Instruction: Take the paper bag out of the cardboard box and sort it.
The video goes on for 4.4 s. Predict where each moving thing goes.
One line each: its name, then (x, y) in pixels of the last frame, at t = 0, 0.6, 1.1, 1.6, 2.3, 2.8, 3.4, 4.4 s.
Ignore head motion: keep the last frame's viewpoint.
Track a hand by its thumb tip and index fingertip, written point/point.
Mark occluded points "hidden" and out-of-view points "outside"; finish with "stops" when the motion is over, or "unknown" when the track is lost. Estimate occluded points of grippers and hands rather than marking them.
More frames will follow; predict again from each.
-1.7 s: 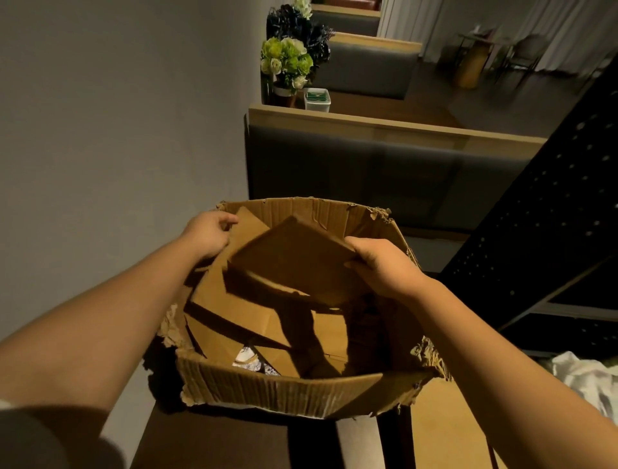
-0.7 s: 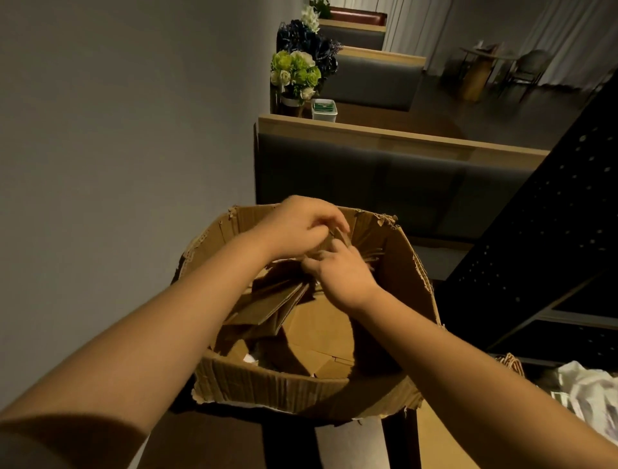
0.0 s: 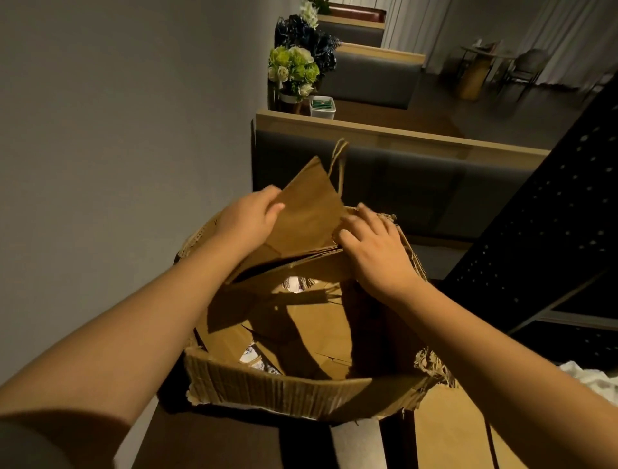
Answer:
bunch of wide brown paper bags: (297, 237) (302, 307) (307, 301) (308, 273) (395, 216) outside outside outside
left hand: (282, 200)/(282, 193) (306, 229)/(313, 233) (306, 237)/(313, 246) (282, 245)/(284, 227) (342, 201)/(301, 163) (550, 289)/(556, 271) outside outside
right hand: (343, 257)/(335, 236) (291, 277)/(276, 269) (303, 265)/(295, 243) (351, 246)/(383, 232) (433, 222)/(451, 203) outside outside outside

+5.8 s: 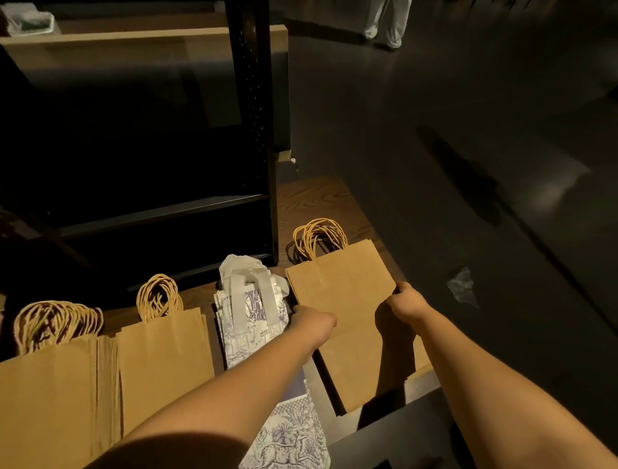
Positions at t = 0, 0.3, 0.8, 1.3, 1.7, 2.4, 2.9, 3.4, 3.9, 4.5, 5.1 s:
bunch of wide brown paper bags: (353, 322) (357, 322) (338, 314) stops
left hand: (336, 323)/(307, 312) (321, 309)/(311, 306) (259, 284)/(263, 292) (45, 277)/(53, 279) outside outside outside outside outside outside outside
right hand: (393, 301)/(396, 286) (393, 294)/(400, 279) (314, 267)/(310, 266) (84, 268)/(82, 261) outside outside outside outside outside outside outside

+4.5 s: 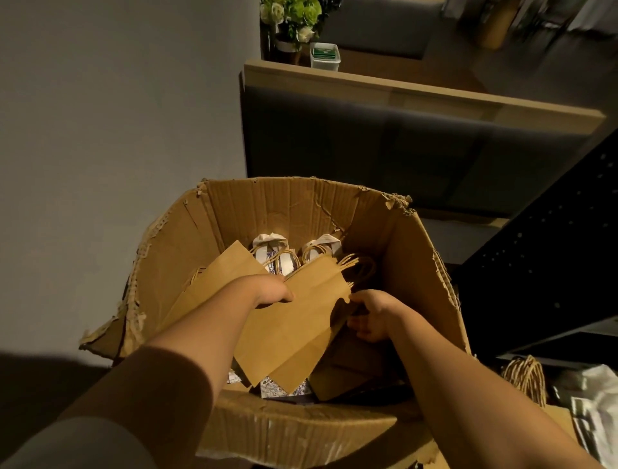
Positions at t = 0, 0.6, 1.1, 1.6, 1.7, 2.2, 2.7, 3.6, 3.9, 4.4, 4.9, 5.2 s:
bunch of narrow plain brown paper bags: (293, 322) (296, 276) (400, 235) outside outside outside outside outside outside outside outside outside
left hand: (296, 301)/(290, 295) (281, 260)/(282, 243) (364, 208)/(367, 197) outside/(576, 247) outside outside/(615, 433) (608, 457)/(589, 456) outside outside outside/(507, 466) outside/(523, 466) outside/(519, 459)
right hand: (345, 301)/(347, 309) (345, 245)/(334, 238) (413, 209)/(432, 186) outside outside outside outside outside outside outside outside outside

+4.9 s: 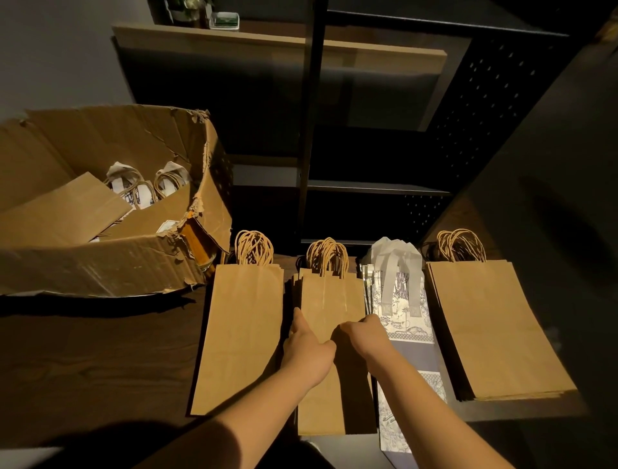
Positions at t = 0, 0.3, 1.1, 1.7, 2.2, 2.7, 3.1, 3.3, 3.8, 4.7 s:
bunch of narrow plain brown paper bags: (336, 352) (334, 348) (330, 344) (331, 345) (288, 346) hidden hidden hidden hidden hidden
bunch of narrow brown paper bags with 9.9 label: (152, 220) (152, 220) (152, 220) (152, 220) (152, 220) (152, 220) (141, 227) (146, 229) (105, 212) (81, 186)
left hand: (327, 339)/(291, 303) (324, 334)/(290, 299) (320, 325)/(284, 308) (323, 311)/(303, 271) (223, 233)/(227, 235) (61, 182)/(73, 171) (47, 214)/(48, 204) (44, 215)/(48, 197) (39, 162)/(51, 160) (49, 172)/(46, 167)
right hand: (343, 326)/(351, 327) (342, 320)/(349, 321) (338, 313)/(344, 306) (346, 295)/(354, 282) (238, 226)/(230, 227) (115, 207)/(125, 207) (162, 221)/(177, 211) (172, 231)/(192, 210) (154, 202)/(148, 200) (161, 222)/(176, 221)

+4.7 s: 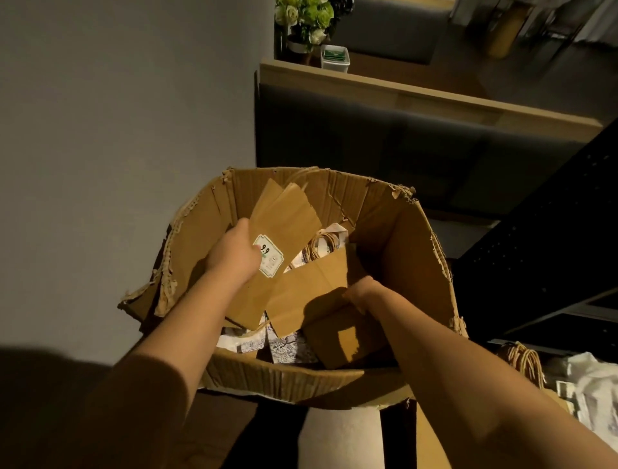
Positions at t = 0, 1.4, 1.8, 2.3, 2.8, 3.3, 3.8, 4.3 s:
bunch of narrow brown paper bags with 9.9 label: (273, 253) (273, 267) (279, 273) (304, 251) (313, 248) (310, 255) (291, 277) (310, 260)
left hand: (256, 241)/(250, 233) (259, 252)/(257, 240) (241, 248)/(243, 234) (238, 234)/(239, 181) (273, 234)/(280, 234) (270, 224)/(276, 228) (283, 213)/(285, 234) (283, 206)/(295, 222)
right hand: (341, 299)/(346, 293) (308, 284)/(309, 296) (320, 289)/(320, 293) (360, 262)/(351, 244) (360, 243)/(354, 218) (372, 245)/(365, 217) (312, 228)/(286, 222) (283, 230)/(280, 208)

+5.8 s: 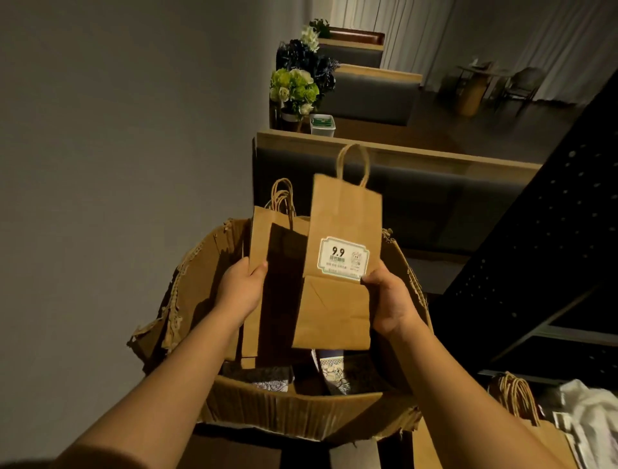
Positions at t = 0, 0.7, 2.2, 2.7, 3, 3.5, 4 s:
bunch of narrow brown paper bags with 9.9 label: (319, 271) (362, 256) outside outside outside outside outside
left hand: (264, 260)/(268, 259) (339, 232)/(321, 211) outside/(320, 463) outside (373, 461)/(361, 453) outside/(501, 407) outside/(513, 450)
right hand: (359, 276)/(349, 254) (378, 245)/(390, 224) outside outside (442, 466)/(430, 440) outside/(617, 464) outside

